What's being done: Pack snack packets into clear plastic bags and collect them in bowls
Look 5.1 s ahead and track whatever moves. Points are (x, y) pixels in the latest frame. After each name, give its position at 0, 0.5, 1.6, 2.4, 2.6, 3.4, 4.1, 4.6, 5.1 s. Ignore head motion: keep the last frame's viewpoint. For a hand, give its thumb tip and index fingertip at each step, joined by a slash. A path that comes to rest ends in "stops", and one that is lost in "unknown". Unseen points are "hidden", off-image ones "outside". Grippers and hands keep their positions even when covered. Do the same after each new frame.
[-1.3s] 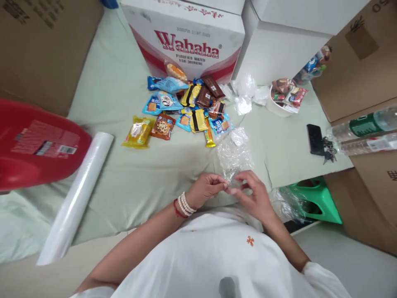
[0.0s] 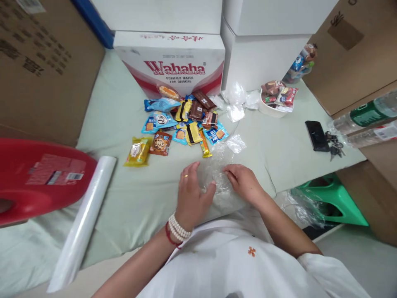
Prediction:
clear plastic wrap sheet: (216, 172) (212, 179) (189, 185) (199, 185) (202, 187) (206, 193) (200, 192) (199, 186) (193, 171)
yellow snack packet: (138, 151) (138, 151) (138, 151) (138, 151) (138, 151) (188, 168) (196, 181) (200, 178) (200, 178)
left hand: (209, 181)/(200, 164) (195, 169)/(197, 176) (147, 192)/(126, 184) (185, 195)/(172, 171) (188, 199)/(175, 173) (187, 199)/(176, 173) (182, 199)/(169, 172) (171, 223)/(178, 221) (160, 173)/(158, 170)
right hand: (227, 172)/(222, 174) (223, 170)/(224, 174) (214, 146)/(216, 150) (235, 207)/(221, 196) (245, 198)/(233, 191) (173, 160)/(170, 165) (203, 182)/(189, 177) (234, 192)/(228, 194) (211, 149)/(212, 149)

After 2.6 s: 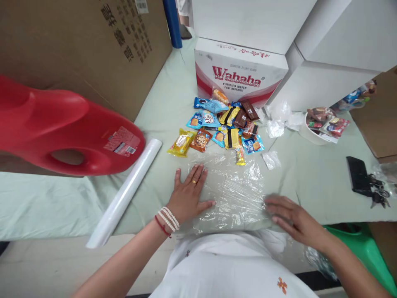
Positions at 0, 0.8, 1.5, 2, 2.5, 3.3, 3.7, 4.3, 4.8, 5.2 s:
clear plastic wrap sheet: (231, 192) (230, 201) (235, 201) (240, 192) (235, 173) (218, 173) (222, 182) (249, 183) (237, 176) (230, 175)
yellow snack packet: (182, 142) (225, 171) (224, 184) (227, 182) (227, 182) (223, 182) (223, 182) (236, 181) (228, 175) (225, 175)
left hand: (215, 200)/(208, 171) (214, 200)/(209, 171) (210, 198)/(205, 168) (198, 219)/(203, 218) (198, 167)/(195, 163) (217, 189)/(224, 184) (174, 173)/(178, 168) (229, 189)/(235, 181) (226, 190)/(234, 182) (197, 187)/(201, 177)
right hand: (275, 218)/(263, 206) (221, 160)/(213, 163) (234, 188)/(223, 179) (266, 208)/(259, 208) (250, 158)/(248, 158) (230, 181)/(227, 182) (226, 192)/(217, 191) (249, 190)/(240, 183) (236, 175)/(233, 176) (223, 188)/(217, 175)

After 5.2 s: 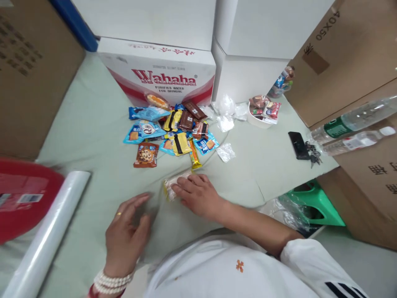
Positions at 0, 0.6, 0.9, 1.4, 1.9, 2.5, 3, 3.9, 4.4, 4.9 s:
clear plastic wrap sheet: (174, 187) (259, 102) (254, 105) (241, 121) (241, 121) (242, 119) (238, 115) (256, 102) (261, 102) (260, 99)
yellow snack packet: (174, 187) (259, 102) (254, 106) (241, 121) (241, 121) (242, 119) (238, 115) (256, 102) (261, 102) (260, 99)
clear plastic wrap sheet: (226, 152) (226, 152) (226, 152) (226, 153) (207, 185) (204, 181) stops
left hand: (146, 212)/(150, 198) (150, 224)/(153, 217) (151, 223)/(154, 217) (147, 229)/(152, 223) (209, 181)/(206, 181) (201, 180)/(202, 179) (200, 181)/(204, 178) (200, 180)/(204, 180) (200, 180)/(204, 180) (200, 181)/(202, 177)
right hand: (182, 200)/(171, 189) (273, 99)/(270, 96) (261, 105)/(260, 105) (232, 149)/(235, 152) (213, 174)/(210, 173) (249, 121)/(253, 118) (245, 123)/(245, 121) (263, 98)/(266, 102) (260, 105)/(266, 102) (259, 102)/(273, 96)

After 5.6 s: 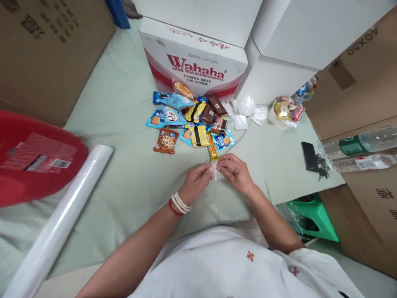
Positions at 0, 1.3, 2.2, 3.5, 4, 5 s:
clear plastic wrap sheet: (215, 171) (218, 165) (217, 177) (224, 158) (222, 163) (223, 167)
left hand: (214, 170)/(212, 178) (207, 167)/(201, 167) (217, 174)/(213, 184) (210, 172)/(210, 174) (204, 165)/(204, 167) (220, 172)/(213, 177)
right hand: (218, 167)/(215, 169) (229, 171)/(230, 171) (228, 171)/(228, 176) (248, 150)/(250, 152) (236, 154)/(235, 154) (248, 163)/(243, 160)

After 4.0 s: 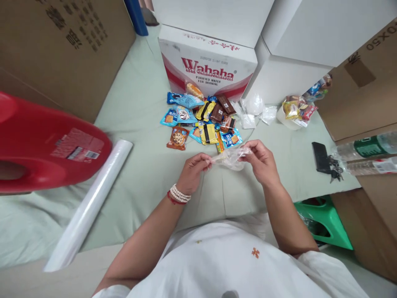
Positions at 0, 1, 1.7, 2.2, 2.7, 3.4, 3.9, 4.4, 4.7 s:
clear plastic wrap sheet: (231, 158) (232, 162) (227, 166) (231, 170) (229, 173) (233, 177) (238, 175) (239, 171) (237, 171)
left hand: (213, 160)/(213, 162) (228, 167)/(222, 172) (234, 175)/(225, 178) (226, 176)/(217, 178) (220, 175)/(214, 183) (220, 179)/(218, 184) (225, 182)/(220, 188) (228, 183)/(223, 189) (224, 182)/(220, 188)
right hand: (244, 150)/(243, 151) (256, 159)/(252, 157) (238, 164)/(238, 168) (238, 175)/(240, 163) (235, 179)/(234, 176) (238, 178)/(238, 175) (252, 177)/(250, 177) (234, 189)/(232, 191) (237, 185)/(234, 189)

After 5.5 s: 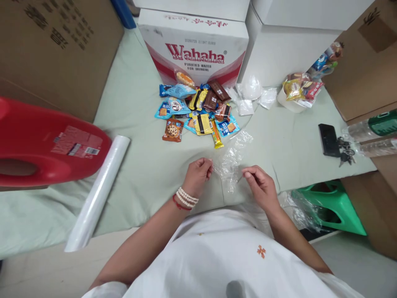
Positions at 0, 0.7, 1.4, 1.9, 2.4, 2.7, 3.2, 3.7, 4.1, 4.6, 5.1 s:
clear plastic wrap sheet: (230, 161) (231, 157) (231, 158) (234, 156) (230, 158) (233, 158) (210, 160) (222, 180) (218, 176) (211, 182) (215, 175)
left hand: (215, 159)/(211, 168) (211, 154)/(210, 160) (220, 173)/(216, 178) (220, 177)/(216, 182) (212, 158)/(209, 161) (215, 162)/(210, 165) (201, 173)/(182, 150) (190, 156)/(195, 168) (213, 168)/(197, 145) unknown
right hand: (247, 174)/(241, 174) (236, 183)/(232, 186) (236, 172)/(233, 176) (236, 166)/(232, 168) (241, 165)/(238, 168) (241, 174)/(247, 153) (216, 158)/(212, 159) (252, 167)/(248, 166) (227, 158)/(222, 156) (235, 154)/(235, 157) (254, 146)/(253, 149)

